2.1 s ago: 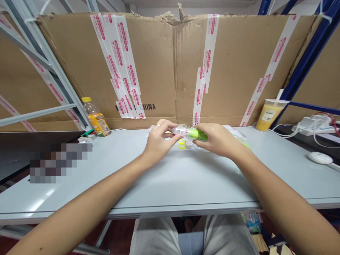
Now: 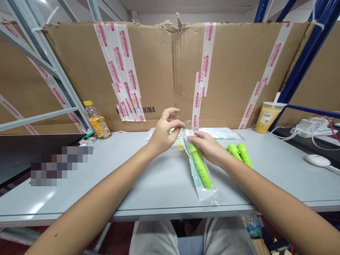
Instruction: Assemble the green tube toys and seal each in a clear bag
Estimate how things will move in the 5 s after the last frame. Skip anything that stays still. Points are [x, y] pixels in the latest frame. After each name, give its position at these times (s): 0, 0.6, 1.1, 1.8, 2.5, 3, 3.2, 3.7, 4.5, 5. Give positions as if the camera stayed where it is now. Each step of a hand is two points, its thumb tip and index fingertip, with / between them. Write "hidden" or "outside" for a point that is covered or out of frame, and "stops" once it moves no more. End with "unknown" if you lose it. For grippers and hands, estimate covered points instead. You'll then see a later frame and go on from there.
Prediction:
green tube toy with clear cap: [200, 164] [205, 166] [203, 168] [198, 163] [198, 172] [197, 176] [195, 173] [195, 173] [195, 169] [190, 167]
clear bag with teal label: [200, 169] [205, 170] [203, 172] [196, 166] [196, 177] [196, 179] [193, 177] [193, 176] [192, 172] [187, 167]
left hand: [179, 128]/[184, 130] [180, 142]/[186, 139] [180, 141]/[185, 140] [180, 123]/[180, 114] [189, 135]/[190, 138] [187, 138]/[188, 138] [187, 134]/[187, 133] [186, 135]/[185, 132] [184, 133]/[186, 137] [181, 133]/[184, 136]
right hand: [185, 137]/[185, 136] [185, 145]/[182, 147] [182, 146]/[180, 147] [187, 134]/[188, 132] [191, 134]/[192, 136] [191, 135]/[191, 137] [192, 135]/[193, 134] [194, 133]/[194, 132] [197, 133]/[198, 135] [195, 133]/[195, 134]

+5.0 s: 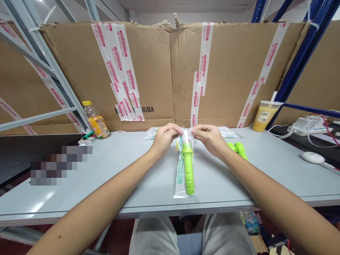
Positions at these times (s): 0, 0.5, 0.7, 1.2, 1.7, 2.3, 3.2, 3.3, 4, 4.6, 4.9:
green tube toy with clear cap: [188, 165] [191, 167] [191, 166] [158, 112] [162, 125] [163, 129] stops
clear bag with teal label: [185, 165] [187, 167] [188, 167] [158, 115] [161, 126] [161, 130] stops
green ribbed tube: [232, 147] [232, 147] [232, 147] [232, 147] [232, 147] [232, 147] [232, 147] [232, 147] [237, 163] [234, 163] hidden
small yellow ring: [180, 149] [180, 149] [180, 149] [180, 149] [180, 149] [180, 149] [180, 149] [180, 149] [181, 147] [172, 129] [175, 129]
left hand: [179, 132]/[182, 135] [188, 133]/[186, 137] [186, 131]/[187, 134] [142, 112]/[142, 111] [150, 123]/[149, 124] [152, 129]/[148, 133] [177, 138]/[178, 138] [181, 143]/[181, 141] [180, 150]/[181, 151] [175, 131]/[173, 130] [179, 130]/[176, 131]
right hand: [193, 132]/[193, 133] [192, 131]/[195, 131] [190, 132]/[190, 138] [197, 127]/[199, 131] [195, 130]/[198, 133] [197, 127]/[200, 131] [216, 137]/[214, 133] [214, 137]/[212, 135] [220, 151]/[223, 144] [220, 154]/[222, 148] [204, 143]/[195, 130]

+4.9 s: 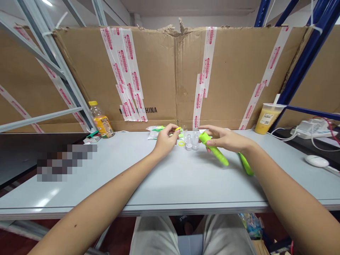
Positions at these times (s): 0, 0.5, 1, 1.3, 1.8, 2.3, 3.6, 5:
green ribbed tube: [215, 150] [203, 151] [204, 149] [205, 150] [203, 151] [207, 148] [210, 150] [205, 148]
small yellow ring: [178, 129] [191, 136] [192, 140] [192, 141] [190, 136] [195, 132] [195, 141] [196, 133]
left hand: [181, 130]/[179, 131] [191, 135]/[190, 139] [192, 137]/[189, 135] [192, 138]/[190, 136] [188, 133]/[183, 132] [194, 136]/[189, 134] [189, 141]/[189, 127] [192, 136]/[194, 134]
right hand: [207, 144]/[197, 130] [192, 152]/[185, 133] [192, 148]/[187, 144] [192, 149]/[185, 138] [189, 138]/[187, 139] [194, 131]/[196, 134] [194, 142]/[196, 136] [199, 129]/[194, 138]

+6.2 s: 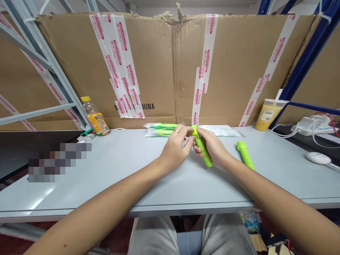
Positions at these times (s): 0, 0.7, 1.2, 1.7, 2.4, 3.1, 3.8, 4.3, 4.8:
green ribbed tube: [202, 147] [204, 149] [205, 149] [202, 139] [206, 134] [205, 136] [206, 136] [214, 136] [214, 137]
small yellow ring: [194, 131] [199, 134] [199, 135] [194, 135] [202, 130] [198, 134] [198, 133] [205, 126] [205, 127]
small white nozzle insert: [188, 142] [188, 142] [188, 142] [188, 142] [188, 142] [184, 136] [189, 130] [198, 122] [199, 123]
left hand: [192, 137]/[194, 134] [195, 138]/[194, 137] [196, 138]/[195, 139] [191, 131]/[189, 127] [186, 139]/[188, 132] [179, 131]/[175, 131] [188, 134]/[184, 126] [194, 145]/[198, 137] [194, 144]/[199, 137]
right hand: [195, 128]/[194, 136] [200, 131]/[196, 138] [200, 131]/[197, 135] [191, 142]/[199, 137] [202, 128]/[202, 132] [196, 136]/[199, 139] [196, 136]/[198, 139] [202, 128]/[203, 131] [202, 129]/[203, 132]

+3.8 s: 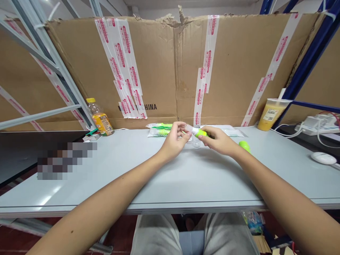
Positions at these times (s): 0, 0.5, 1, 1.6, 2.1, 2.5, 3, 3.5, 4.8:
green ribbed tube: [208, 135] [216, 136] [216, 136] [210, 139] [207, 142] stops
small yellow ring: [200, 132] [207, 126] [207, 127] [203, 135] [199, 140] [198, 139] [197, 142] [199, 140] [200, 141]
small white nozzle insert: [191, 130] [200, 121] [200, 122] [197, 132] [192, 137] [192, 138] [191, 141] [192, 138] [193, 139]
clear plastic cap: [197, 142] [198, 139] [197, 139] [180, 128] [187, 136] [189, 137] stops
left hand: [191, 133]/[186, 126] [196, 144]/[200, 137] [196, 143]/[201, 137] [179, 121]/[174, 127] [191, 140]/[191, 135] [187, 126]/[183, 134] [186, 145]/[190, 136] [190, 140]/[189, 137] [195, 139]/[189, 142]
right hand: [198, 136]/[200, 139] [204, 127]/[205, 131] [204, 128]/[205, 132] [200, 137]/[204, 141] [196, 146]/[196, 135] [195, 146]/[193, 137] [195, 147]/[189, 139] [196, 147]/[190, 137] [203, 145]/[202, 144]

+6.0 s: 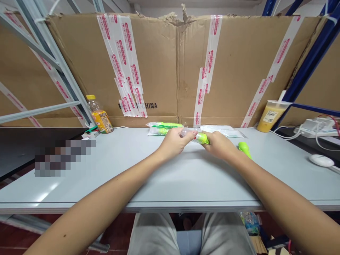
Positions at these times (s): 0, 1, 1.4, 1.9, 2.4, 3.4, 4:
green ribbed tube: [207, 140] [202, 153] [199, 148] [199, 154] [199, 151] [195, 120] [197, 122]
small yellow ring: [201, 138] [198, 152] [193, 149] [195, 153] [194, 151] [183, 125] [184, 127]
small white nozzle insert: [194, 135] hidden hidden hidden hidden [176, 128] [176, 130]
clear plastic cap: [189, 134] hidden hidden hidden hidden [171, 129] [173, 132]
clear bag with teal label: [223, 130] [223, 130] [223, 130] [223, 130] [223, 130] [223, 130] [224, 121]
left hand: [197, 132]/[187, 142] [189, 157]/[191, 154] [198, 163]/[186, 156] [188, 156]/[189, 153] [189, 154]/[189, 149] [184, 128]/[176, 135] [186, 132]/[181, 132]
right hand: [202, 142]/[202, 144] [203, 156]/[203, 158] [194, 147]/[196, 146] [200, 158]/[201, 158] [194, 157]/[194, 155] [219, 138]/[216, 128] [215, 127]/[214, 117]

